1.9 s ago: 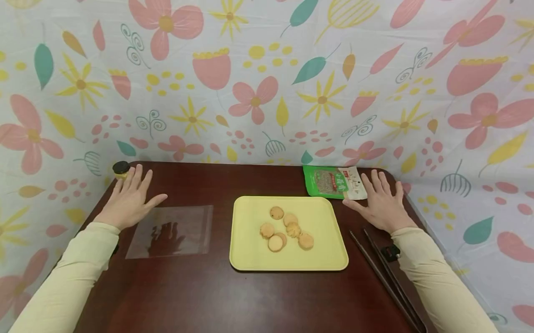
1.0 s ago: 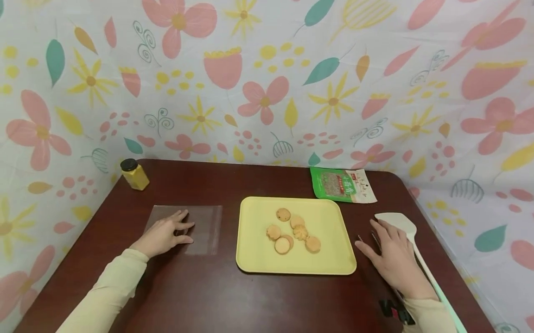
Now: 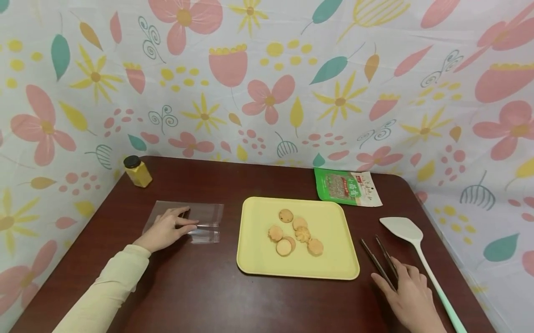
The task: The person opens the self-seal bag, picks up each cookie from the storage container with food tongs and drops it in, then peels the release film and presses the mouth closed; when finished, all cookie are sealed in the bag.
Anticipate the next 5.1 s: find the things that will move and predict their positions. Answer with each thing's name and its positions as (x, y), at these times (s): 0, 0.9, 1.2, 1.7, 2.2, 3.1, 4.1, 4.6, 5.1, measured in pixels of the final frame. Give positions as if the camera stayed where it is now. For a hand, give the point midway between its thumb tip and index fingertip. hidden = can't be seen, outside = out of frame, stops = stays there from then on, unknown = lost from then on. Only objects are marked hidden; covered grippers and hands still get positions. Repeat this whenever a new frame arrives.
clear plastic self-seal bag: (188, 221) (189, 220) (187, 222) (182, 232) (183, 227) (176, 231) (172, 223) (172, 217) (173, 211)
metal food tongs: (387, 270) (388, 267) (389, 268) (390, 270) (390, 270) (390, 270) (390, 270) (394, 262) (389, 260)
left hand: (205, 226) (203, 220) (202, 220) (202, 217) (203, 219) (200, 218) (198, 214) (198, 211) (199, 220)
right hand: (392, 264) (403, 273) (403, 275) (403, 276) (401, 277) (401, 277) (403, 277) (407, 269) (403, 267)

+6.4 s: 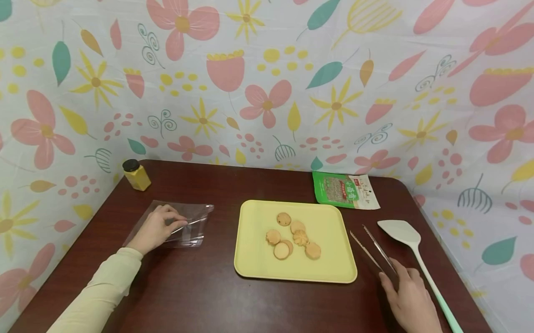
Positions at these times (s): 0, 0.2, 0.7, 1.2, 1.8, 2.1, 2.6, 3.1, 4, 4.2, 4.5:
clear plastic self-seal bag: (177, 224) (180, 222) (189, 221) (187, 218) (191, 216) stops
metal food tongs: (380, 260) (377, 255) (372, 243) (348, 233) (318, 235) (317, 234) (318, 233) (297, 233) (301, 234) (305, 240) (307, 244)
left hand: (195, 224) (197, 221) (200, 215) (199, 213) (202, 211) stops
right hand: (396, 267) (393, 261) (387, 250) (364, 242) (338, 245) (338, 240) (336, 239) (317, 239) (320, 239) (326, 246) (328, 250)

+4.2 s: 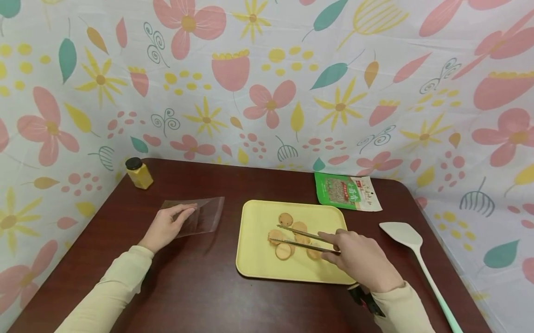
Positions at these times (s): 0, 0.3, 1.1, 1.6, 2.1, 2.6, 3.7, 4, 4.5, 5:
clear plastic self-seal bag: (195, 217) (195, 217) (197, 219) (202, 219) (203, 222) stops
metal food tongs: (307, 240) (309, 245) (296, 229) (268, 225) (248, 225) (246, 220) (230, 224) (229, 225) (225, 226) (225, 228)
flower-shaped cookie: (275, 238) (275, 237) (262, 219) (229, 214) (212, 219) (209, 214) (198, 224) hidden hidden hidden
left hand: (204, 208) (204, 209) (207, 209) (213, 212) (217, 215) stops
right hand: (328, 247) (330, 251) (320, 237) (288, 230) (267, 229) (264, 224) (249, 227) (248, 228) (245, 229) (244, 231)

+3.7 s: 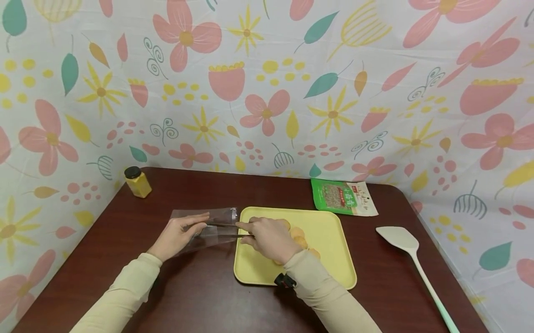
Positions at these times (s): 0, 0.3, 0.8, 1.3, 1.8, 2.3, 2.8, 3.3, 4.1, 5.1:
metal food tongs: (227, 230) (226, 231) (222, 233) (223, 234) (232, 237) (267, 236) (312, 232) (316, 234) stops
right hand: (246, 233) (245, 234) (242, 235) (241, 238) (253, 238) (288, 240) (332, 238) (334, 239) (334, 238) (339, 241)

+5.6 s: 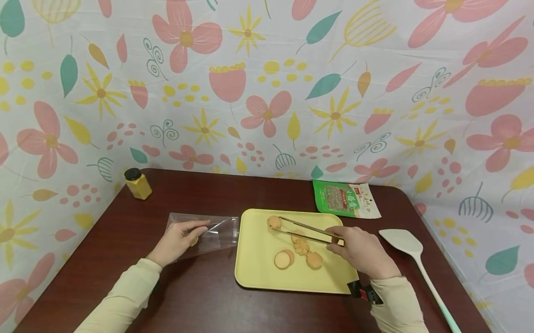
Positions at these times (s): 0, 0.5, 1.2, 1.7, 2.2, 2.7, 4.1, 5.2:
metal food tongs: (310, 232) (281, 230) (261, 238) (252, 237) (245, 239) (238, 238) (228, 239) (229, 242)
round speckled cookie: (275, 223) (246, 221) (225, 231) (215, 230) (209, 232) (202, 236) hidden (197, 241)
right hand: (334, 241) (308, 240) (286, 244) (276, 243) (269, 243) (263, 242) (252, 242) (254, 245)

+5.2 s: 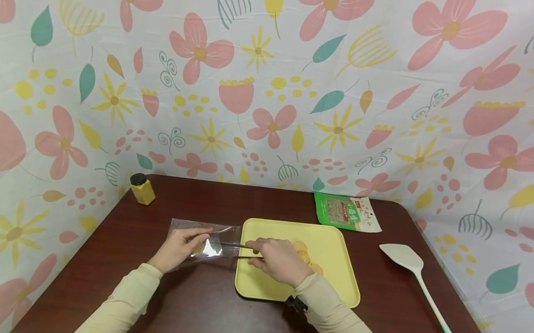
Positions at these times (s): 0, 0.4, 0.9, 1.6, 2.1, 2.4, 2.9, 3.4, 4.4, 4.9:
metal food tongs: (230, 251) (232, 250) (246, 249) (281, 244) (312, 258) (327, 258) (334, 258) stops
right hand: (255, 254) (258, 253) (269, 252) (304, 253) (335, 264) (347, 266) (354, 266) stops

